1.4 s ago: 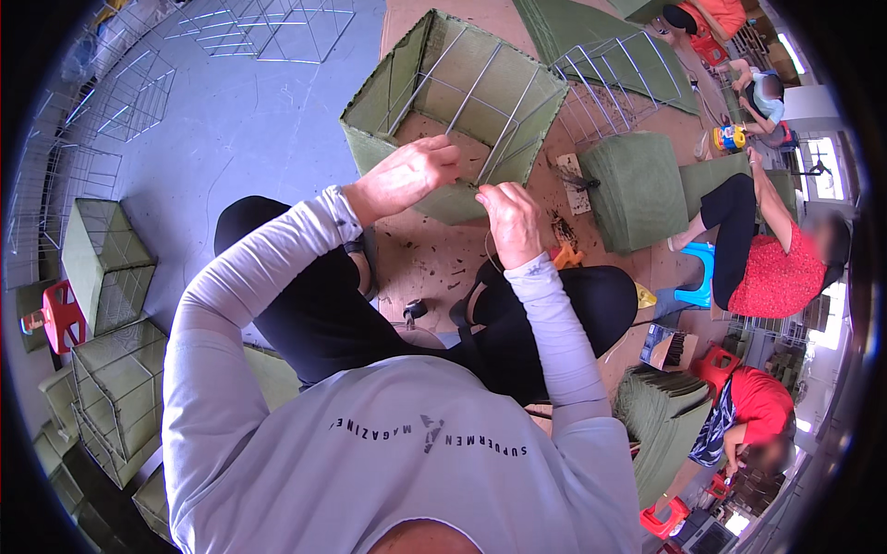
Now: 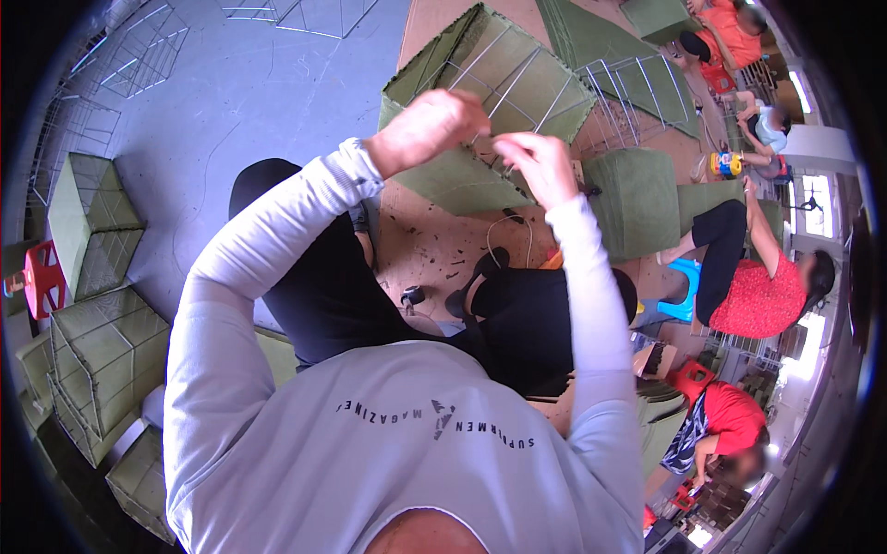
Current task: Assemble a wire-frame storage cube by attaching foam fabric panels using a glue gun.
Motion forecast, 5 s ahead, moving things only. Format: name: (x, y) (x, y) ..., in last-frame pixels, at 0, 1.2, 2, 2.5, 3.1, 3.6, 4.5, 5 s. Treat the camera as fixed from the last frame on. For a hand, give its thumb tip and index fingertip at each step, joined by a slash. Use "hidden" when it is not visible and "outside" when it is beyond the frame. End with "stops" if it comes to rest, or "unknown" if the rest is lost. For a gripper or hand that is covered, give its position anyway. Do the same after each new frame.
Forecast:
left hand: (471, 133)/(478, 127) (444, 148)/(451, 136) (462, 169)/(475, 159) (482, 168)/(491, 158) (494, 165)/(497, 160) (477, 171)/(479, 163) (503, 196)/(498, 187) (509, 184)/(512, 176)
right hand: (505, 152)/(504, 145) (489, 180)/(496, 161) (482, 170)/(490, 162) (525, 185)/(530, 174) (515, 168)/(520, 168) (510, 188)/(515, 186) (557, 170)/(565, 172) (559, 146)/(568, 145)

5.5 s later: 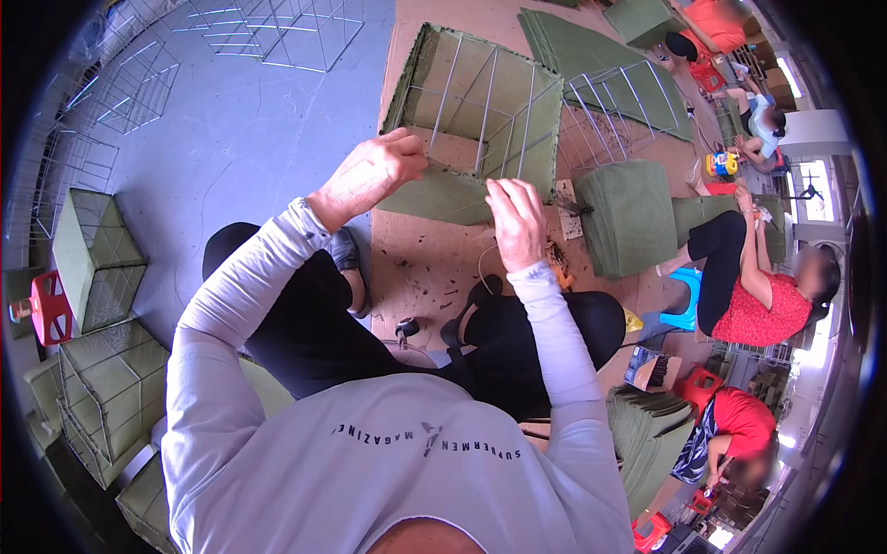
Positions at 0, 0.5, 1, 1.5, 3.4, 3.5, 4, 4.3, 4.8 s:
left hand: (417, 175)/(418, 166) (449, 165)/(449, 157) (454, 153)/(453, 146) (451, 46)/(447, 43) (421, 157)/(421, 149) (423, 164)/(424, 155) (483, 177)/(478, 170) (481, 173)/(477, 167) (469, 178)/(470, 168)
right hand: (494, 196)/(496, 186) (509, 175)/(512, 170) (515, 166)/(516, 156) (525, 172)/(524, 168) (526, 151)/(519, 141) (501, 168)/(494, 161) (493, 176)/(493, 171) (488, 172)/(493, 171) (607, 221)/(605, 216)

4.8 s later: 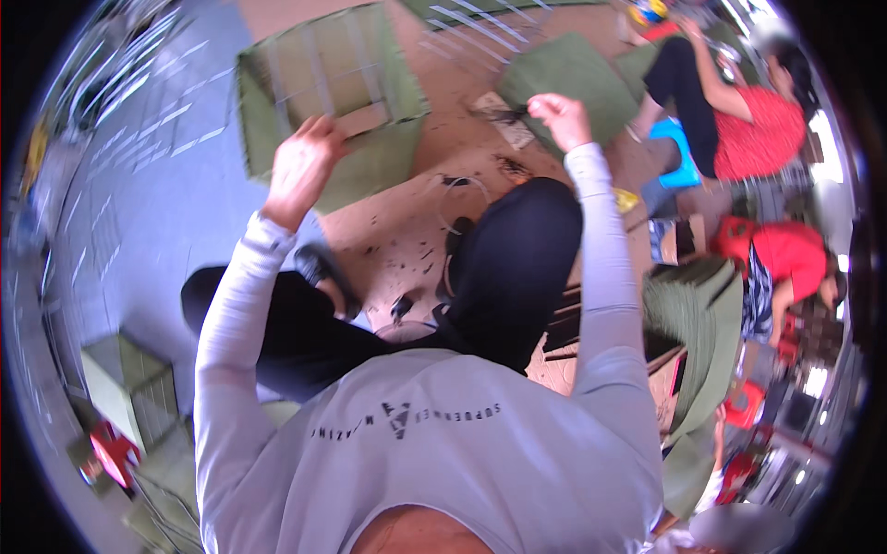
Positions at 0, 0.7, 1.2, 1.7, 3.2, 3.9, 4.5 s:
green fabric-covered wire cube: (330, 105) (380, 89) (358, 76) (347, 95) (325, 96) stops
orange hot glue gun: (513, 170) (524, 191) (533, 181) (670, 49) (357, 220) (364, 220) (376, 211)
left hand: (348, 147)/(343, 138) (354, 138)/(356, 132) (377, 135)/(375, 128) (294, 153)/(295, 143) (285, 144)/(293, 129) stops
right hand: (534, 109)/(530, 106) (507, 217)/(515, 223) (511, 203)/(512, 202) (668, 68)/(650, 38) (374, 240)/(372, 230) (378, 240)/(375, 229) (389, 231)/(387, 223)

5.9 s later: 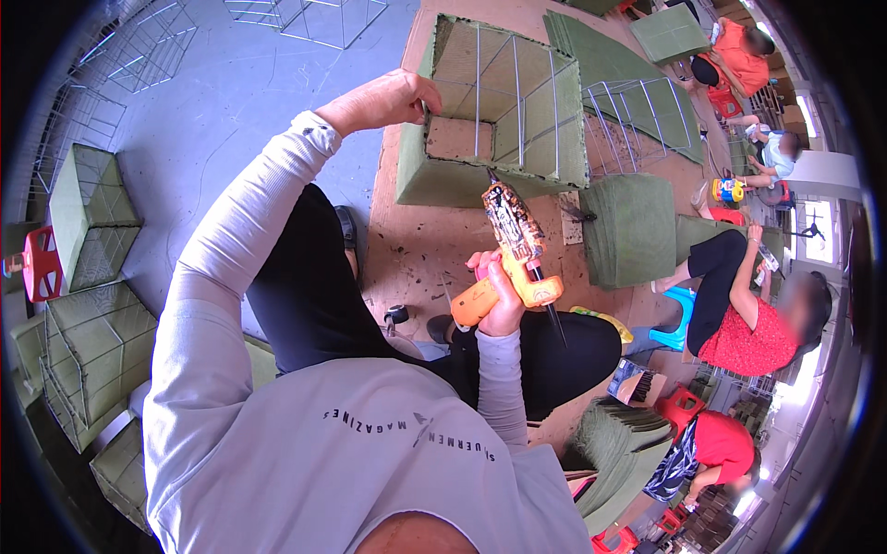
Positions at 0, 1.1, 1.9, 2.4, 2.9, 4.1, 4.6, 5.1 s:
orange hot glue gun: (516, 255) (534, 258) (527, 258) (522, 256) (549, 260) (568, 264) (574, 266) (581, 264)
right hand: (493, 265)/(496, 258) (516, 264)/(517, 261) (507, 265)/(509, 258) (504, 264)/(504, 259) (533, 261)/(531, 263) (550, 263)/(550, 260) (558, 262)/(557, 260) (563, 261)/(563, 258)

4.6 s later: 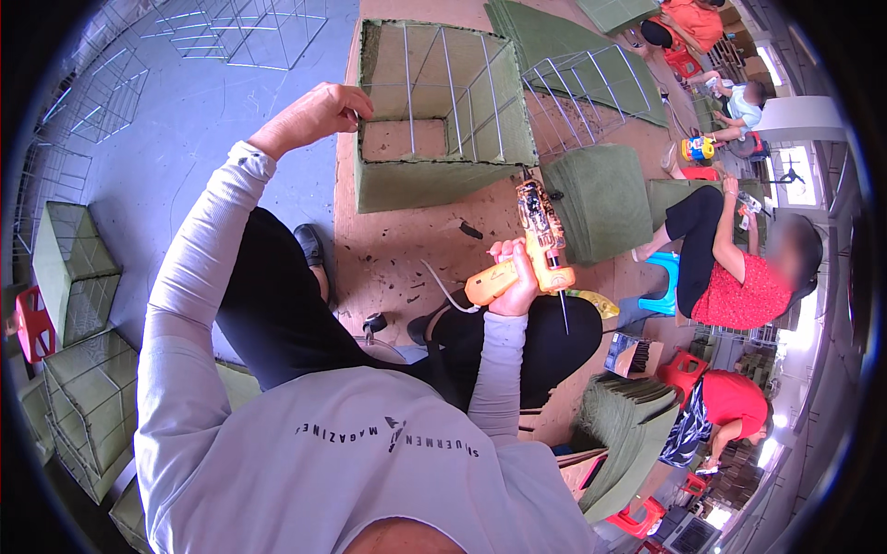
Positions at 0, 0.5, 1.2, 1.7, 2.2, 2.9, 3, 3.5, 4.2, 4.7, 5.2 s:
orange hot glue gun: (536, 247) (544, 244) (551, 243) (543, 243) (528, 246) (533, 246) (532, 244) (471, 242) (462, 242) (445, 241) (431, 239)
right hand: (519, 246)/(518, 244) (525, 243)/(525, 241) (534, 240)/(534, 239) (527, 243)/(527, 241) (510, 246)/(512, 246) (513, 247)/(514, 244) (509, 248)/(509, 245) (450, 255)/(450, 252) (438, 257)/(441, 249) (423, 257)/(423, 251) (405, 257)/(405, 252)

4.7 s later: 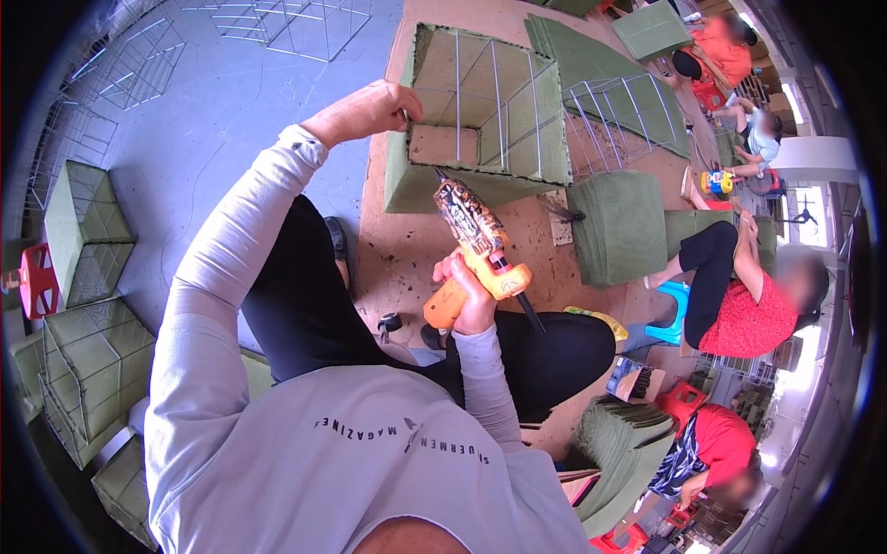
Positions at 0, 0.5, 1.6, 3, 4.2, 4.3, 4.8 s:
green fabric-covered wire cube: (480, 118) (481, 117) (484, 128) (454, 124) stops
orange hot glue gun: (474, 249) (461, 245) (488, 253) (499, 255) (550, 294) stops
left hand: (402, 122)/(414, 115) (402, 124)/(417, 117) (402, 122)/(413, 115) (340, 114)/(362, 107) (342, 38)/(347, 32) (332, 33)/(337, 27) (341, 49)/(349, 43)
right hand: (456, 262)/(456, 256) (439, 259)/(438, 254) (480, 259)/(475, 255) (512, 246)/(508, 251) (398, 424)/(385, 434) (399, 418)/(389, 430) (401, 429)/(398, 428)

